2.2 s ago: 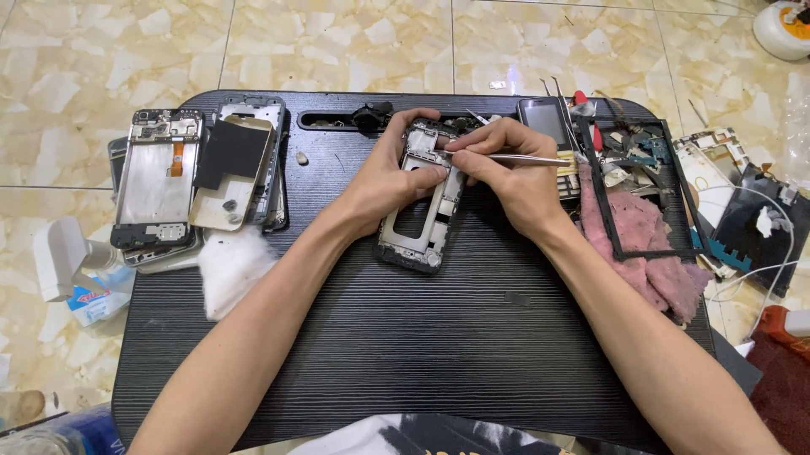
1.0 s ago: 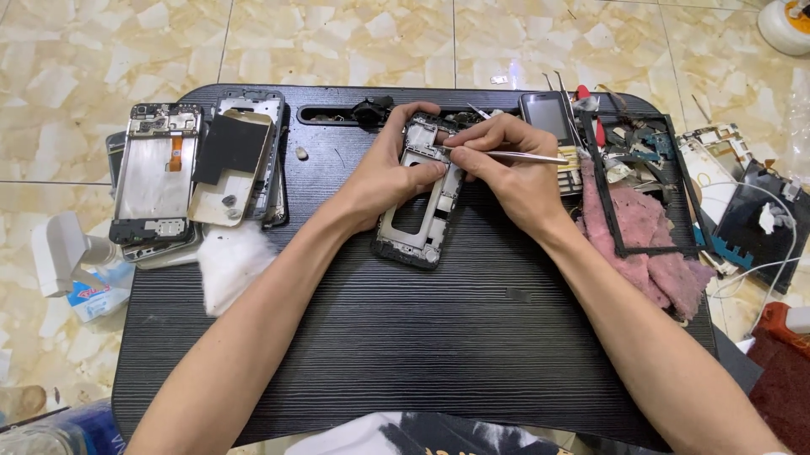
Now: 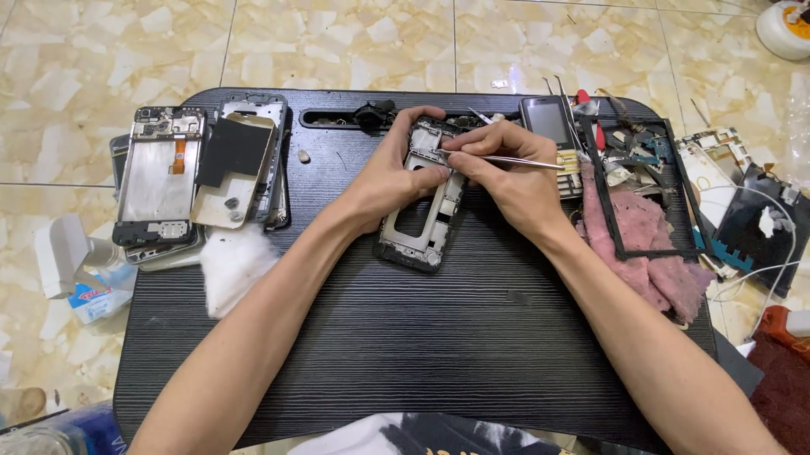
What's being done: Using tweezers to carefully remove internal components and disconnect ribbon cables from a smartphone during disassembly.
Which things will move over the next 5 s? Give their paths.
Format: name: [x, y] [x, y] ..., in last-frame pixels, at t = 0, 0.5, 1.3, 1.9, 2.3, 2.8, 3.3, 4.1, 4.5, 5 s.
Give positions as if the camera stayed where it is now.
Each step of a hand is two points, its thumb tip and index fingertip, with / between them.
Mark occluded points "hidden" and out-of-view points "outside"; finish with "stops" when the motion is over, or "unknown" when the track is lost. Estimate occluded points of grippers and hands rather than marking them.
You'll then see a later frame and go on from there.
black and silver phone midframe: [423, 195] [424, 197] [423, 198] [428, 190] [436, 187] [438, 186] [440, 195] stops
straight metal tweezers: [501, 158] [504, 157] [501, 155] [515, 145] [515, 145] [511, 149] stops
left hand: [441, 179]/[439, 117] [444, 180]/[442, 120] [444, 178]/[440, 118] [441, 161]/[420, 109] [440, 158]/[402, 116] [443, 156]/[409, 110] [436, 163]/[417, 113] stops
right hand: [446, 156]/[462, 153] [448, 157]/[464, 154] [450, 151]/[466, 148] [463, 135]/[480, 136] [465, 134]/[483, 133] [458, 136]/[476, 136] [454, 140]/[471, 140] stops

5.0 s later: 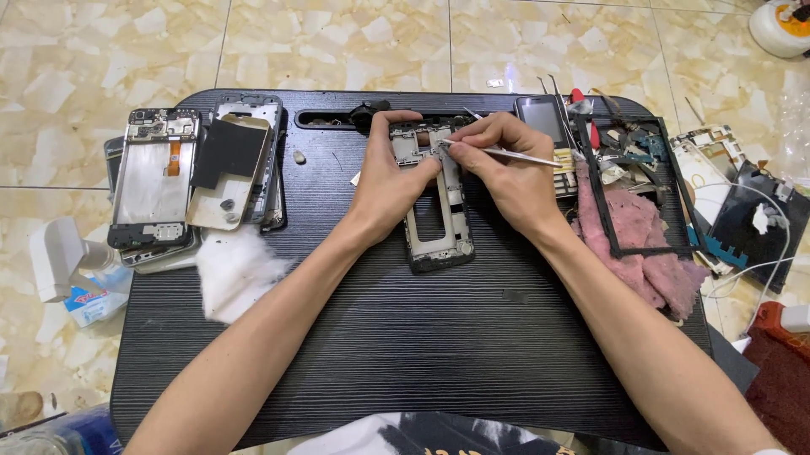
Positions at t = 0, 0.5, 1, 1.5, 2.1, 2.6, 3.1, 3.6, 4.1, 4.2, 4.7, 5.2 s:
black and silver phone midframe: [430, 195] [431, 195] [424, 199] [404, 200] [395, 208] [398, 204] stops
straight metal tweezers: [501, 153] [504, 149] [511, 146] [503, 151] [491, 173] [494, 162] [492, 166] [500, 158] stops
left hand: [427, 164]/[413, 116] [426, 164]/[413, 115] [450, 178]/[436, 125] [446, 176]/[421, 116] [441, 200]/[432, 146] [442, 190]/[431, 135] [443, 188]/[434, 131] [441, 186]/[432, 129] [440, 183]/[430, 128] stops
right hand: [448, 146]/[464, 145] [449, 146]/[464, 146] [459, 147]/[475, 137] [450, 155]/[464, 147] [442, 169]/[459, 166] [441, 160]/[459, 158] stops

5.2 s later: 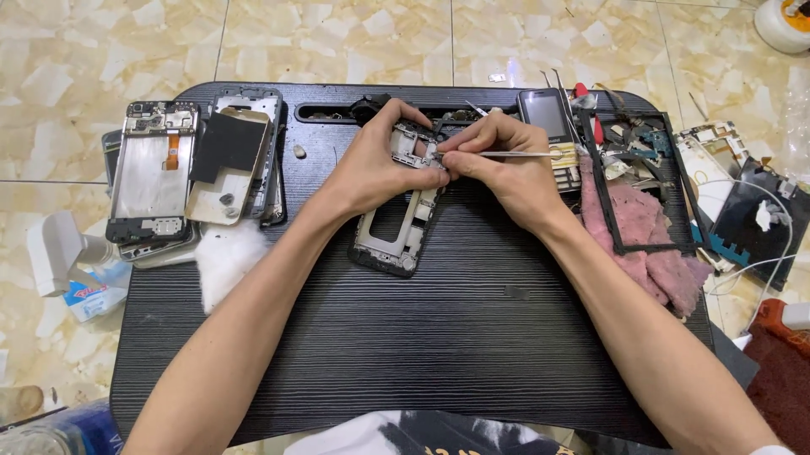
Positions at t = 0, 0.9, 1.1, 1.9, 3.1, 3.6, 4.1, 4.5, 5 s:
black and silver phone midframe: [401, 198] [426, 191] stops
left hand: [440, 173]/[428, 119] [431, 155]/[423, 108] [426, 157]/[419, 107] [427, 158]/[416, 107] [428, 158]/[417, 105] [432, 158]/[422, 103] [429, 157]/[420, 103] [430, 157]/[421, 104] [427, 144]/[420, 104]

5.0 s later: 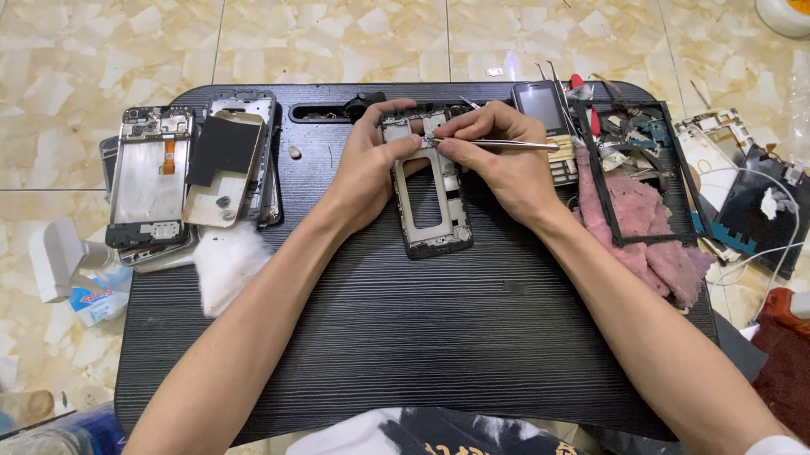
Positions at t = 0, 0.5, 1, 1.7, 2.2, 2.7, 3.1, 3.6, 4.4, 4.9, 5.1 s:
black and silver phone midframe: [427, 185] [420, 186] [418, 185] [418, 186] [417, 188] [416, 187] [417, 188] [418, 176] [408, 167] [411, 165] [414, 163]
left hand: [421, 140]/[413, 101] [407, 126]/[419, 104] [405, 124]/[415, 103] [407, 125]/[415, 104] [409, 129]/[418, 106] [410, 128]/[417, 106] [410, 128]/[416, 105] [404, 120]/[401, 94] [397, 93]/[413, 62] [419, 106]/[428, 73] [427, 178]/[425, 78]
right hand: [437, 142]/[457, 139] [434, 154]/[454, 142] [437, 149]/[455, 145] [435, 153]/[453, 149] [432, 156]/[450, 151] [434, 153]/[452, 149] [434, 151]/[453, 147] [446, 140]/[466, 139] [434, 159]/[455, 152] [435, 151]/[457, 157] [440, 149]/[462, 155]

